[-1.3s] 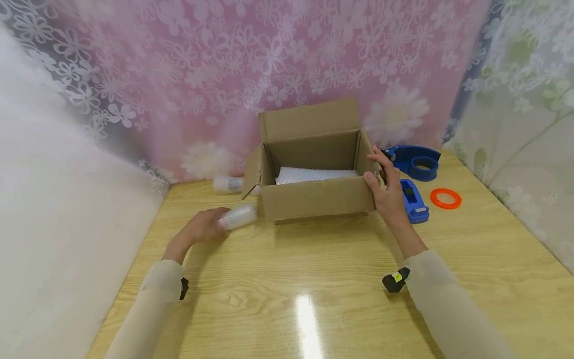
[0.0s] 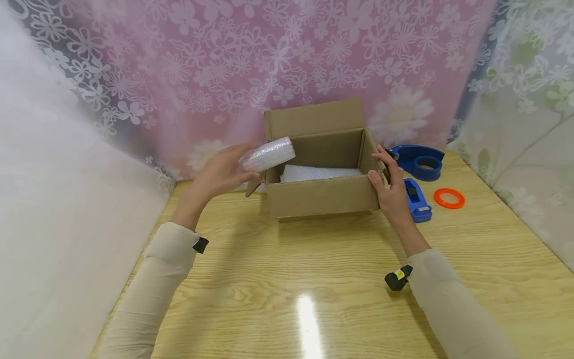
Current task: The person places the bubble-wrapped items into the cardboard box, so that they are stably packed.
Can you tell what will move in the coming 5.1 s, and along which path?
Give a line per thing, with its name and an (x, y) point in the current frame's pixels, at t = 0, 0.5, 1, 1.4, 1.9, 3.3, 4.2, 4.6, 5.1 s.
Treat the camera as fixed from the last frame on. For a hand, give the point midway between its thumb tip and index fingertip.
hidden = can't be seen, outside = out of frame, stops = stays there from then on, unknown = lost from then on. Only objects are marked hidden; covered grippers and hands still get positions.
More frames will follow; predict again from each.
bubble-wrapped white bottle: (267, 156) (294, 145) (314, 144) (323, 151) (326, 153) (319, 166) stops
left hand: (265, 161) (292, 150) (312, 146) (322, 154) (324, 156) (254, 161) (251, 180) stops

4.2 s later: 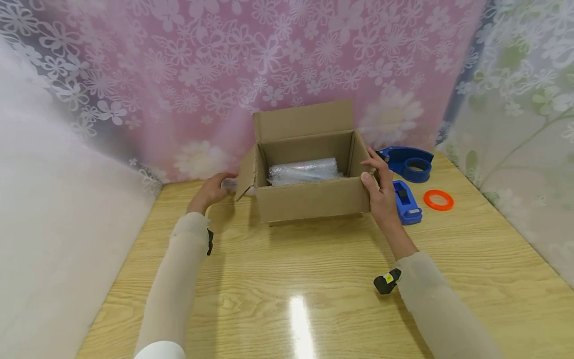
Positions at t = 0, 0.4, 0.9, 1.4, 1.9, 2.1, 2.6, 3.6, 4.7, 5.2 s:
bubble-wrapped pinkish bottle with gray cap: (229, 184) (229, 186) (230, 187) (230, 195) (226, 198) (221, 196) (209, 179) (247, 150) (311, 156) (310, 163)
left hand: (241, 183) (244, 183) (242, 182) (240, 195) (235, 198) (228, 197) (211, 183) (247, 156) (310, 158) (311, 161)

